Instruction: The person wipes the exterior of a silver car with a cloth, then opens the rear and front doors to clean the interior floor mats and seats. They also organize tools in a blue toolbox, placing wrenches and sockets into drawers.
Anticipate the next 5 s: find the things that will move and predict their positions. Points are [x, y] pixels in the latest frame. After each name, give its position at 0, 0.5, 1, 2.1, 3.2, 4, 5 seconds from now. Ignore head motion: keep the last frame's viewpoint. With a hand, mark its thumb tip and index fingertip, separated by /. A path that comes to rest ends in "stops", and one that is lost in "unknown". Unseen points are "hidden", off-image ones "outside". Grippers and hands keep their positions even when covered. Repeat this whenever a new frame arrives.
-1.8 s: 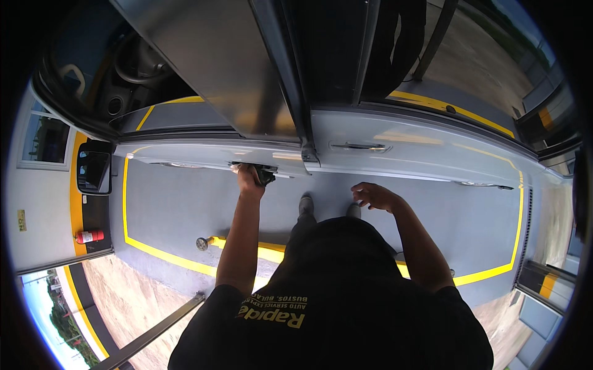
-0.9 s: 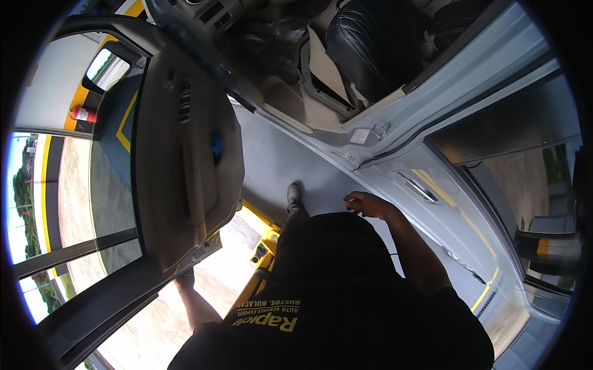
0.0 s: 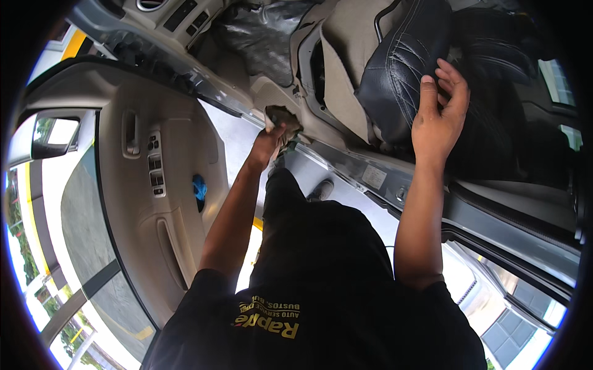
tan and green cloth: [283, 125] [319, 36] [295, 35] [275, 68] [303, 134] [290, 119] [293, 119]
black quilted driver's seat: [408, 74] [411, 59] [405, 50] [355, 61] [339, 83] hidden hidden
beige carpet flap: [347, 65] [353, 43] [349, 23] hidden [332, 81] [350, 80] [345, 80]
left hand: [281, 125]/[285, 125] [336, 45]/[330, 46] [324, 52]/[327, 46] [279, 74]/[281, 60] [297, 113]/[302, 124] [304, 102]/[302, 94] [306, 97]/[306, 91]
right hand: [424, 75]/[437, 63] [414, 70]/[438, 67] [402, 68]/[431, 63] [284, 70]/[301, 53] [314, 38]/[304, 35] [313, 42]/[307, 40] [306, 44]/[302, 41]

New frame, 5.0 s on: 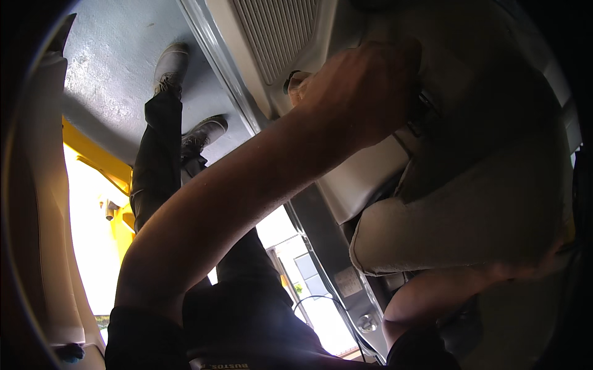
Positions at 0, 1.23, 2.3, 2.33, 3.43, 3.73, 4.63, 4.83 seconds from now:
tan and green cloth: [298, 86] hidden hidden hidden hidden hidden outside outside
black quilted driver's seat: hidden [449, 208] [542, 224] stops
beige carpet flap: [463, 217] [448, 135] [502, 54] [496, 60] [459, 45] [449, 45] [428, 30] [436, 29]
left hand: [383, 94]/[395, 81] [406, 46]/[404, 31] [544, 90]/[543, 73] [540, 86]/[541, 74] [509, 35]/[505, 26] [507, 41]/[503, 38] [489, 14]/[467, 1] [485, 11]/[463, 0]
right hand: [541, 179]/[545, 153] [555, 184]/[566, 161] [561, 161]/[541, 148] [560, 155]/[538, 143] [537, 159]/[529, 160] [537, 152]/[530, 153] [534, 140]/[525, 143] [539, 150]/[531, 147]

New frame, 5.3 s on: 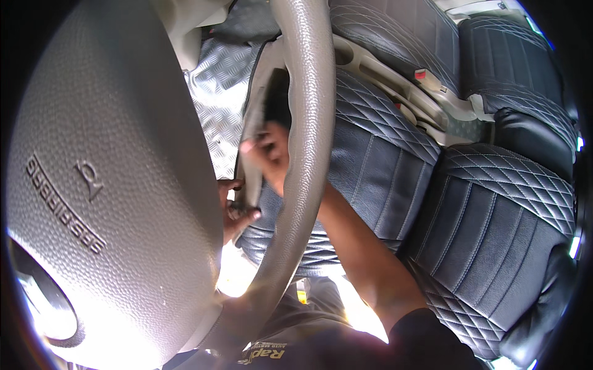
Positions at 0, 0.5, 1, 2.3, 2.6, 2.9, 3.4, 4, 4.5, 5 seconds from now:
silver car front door: hidden hidden hidden [158, 329] [158, 329] [158, 329] [158, 329] [172, 357] outside outside
tan and green cloth: [245, 124] [243, 113] [242, 102] [325, 297] [322, 324] [346, 325] [391, 323] [389, 314] [391, 312] [382, 310]
beige carpet flap: [255, 129] [244, 137] hidden hidden hidden hidden hidden hidden hidden hidden
left hand: [235, 200]/[232, 183] [232, 153]/[226, 153] [255, 101]/[239, 87] [327, 283]/[329, 282] [297, 314]/[303, 306] [250, 359]/[248, 353] outside outside outside [346, 358]/[341, 348]
right hand: [247, 152]/[259, 146] [297, 214]/[294, 199] [297, 287]/[286, 271] [333, 316]/[337, 302] [318, 323]/[318, 311] [341, 324]/[338, 313] [394, 323]/[389, 315] [384, 322]/[382, 320] [387, 318]/[384, 311] [377, 314]/[373, 312]

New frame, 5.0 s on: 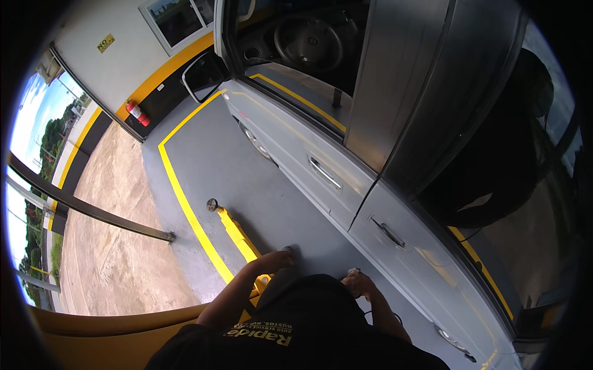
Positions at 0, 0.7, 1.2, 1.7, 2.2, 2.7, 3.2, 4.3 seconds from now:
tan and green cloth: [352, 281] [216, 175] [175, 184] [175, 115] [166, 46] [180, 22] outside [297, 4]
left hand: [292, 266]/[294, 258] [215, 176]/[222, 173] [181, 180]/[181, 183] [171, 109]/[177, 110] [163, 45]/[164, 43] [184, 19]/[184, 15] outside outside/[298, 0]
right hand: [345, 280]/[342, 279] [218, 168]/[218, 174] [229, 141]/[235, 145] [198, 102]/[201, 104] [184, 23]/[187, 19] [202, 1]/outside outside [296, 1]/[298, 3]

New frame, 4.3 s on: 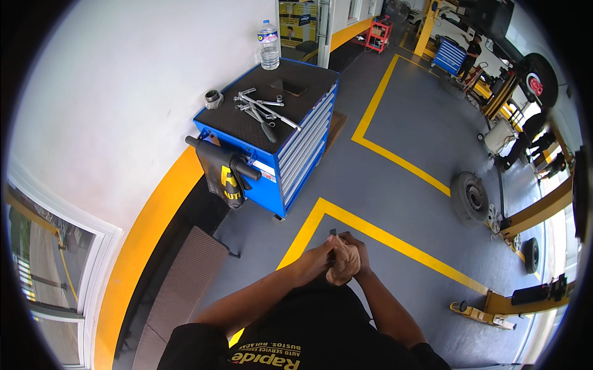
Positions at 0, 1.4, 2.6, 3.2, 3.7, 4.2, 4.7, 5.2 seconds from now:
tan and green cloth: [341, 259] [303, 87] stops
ratchet wrench with dark grip: [263, 125] [297, 82] [382, 116] [347, 133] [338, 143] stops
chrome socket: hidden [284, 92] [316, 163] hidden hidden hidden hidden [336, 170]
blue toolbox drawer with socket set: [309, 125] hidden [318, 126] [337, 139] [341, 144] stops
left hand: [327, 235]/[346, 242] [316, 119]/[305, 118] [301, 164]/[305, 163] [344, 199]/[357, 209] [349, 170]/[345, 182] [350, 173]/[346, 181] [342, 174]/[338, 176] [337, 176]/[324, 174]
right hand: [335, 240]/[337, 235] [300, 89]/[295, 103] [370, 125]/[366, 128] [327, 138]/[322, 135] [326, 148]/[324, 141] [327, 148]/[323, 136] [327, 146]/[325, 133] [326, 142]/[325, 136]

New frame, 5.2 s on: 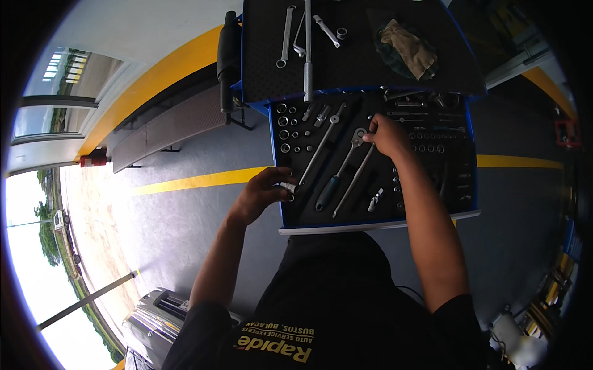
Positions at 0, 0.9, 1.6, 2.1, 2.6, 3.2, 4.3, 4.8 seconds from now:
tan and green cloth: [407, 50] [407, 50] [407, 50] [405, 49] [428, 63] [292, 190] [254, 189] [249, 176]
chrome socket: [341, 33] [341, 33] [344, 36] [427, 48] [473, 113] [303, 178] [284, 147] [284, 147]
left hand: [287, 192]/[289, 172] [292, 191]/[292, 182] [300, 180]/[299, 171] [404, 89]/[404, 79] [433, 54]/[431, 54] [311, 189]/[316, 164] [266, 198]/[263, 173] [268, 186]/[258, 157]
right hand: [365, 138]/[374, 131] [366, 135]/[375, 132] [348, 44]/[353, 35] [423, 52]/[429, 52] [469, 123]/[469, 109] [312, 181]/[312, 164] [292, 151]/[292, 143] [319, 79]/[334, 72]

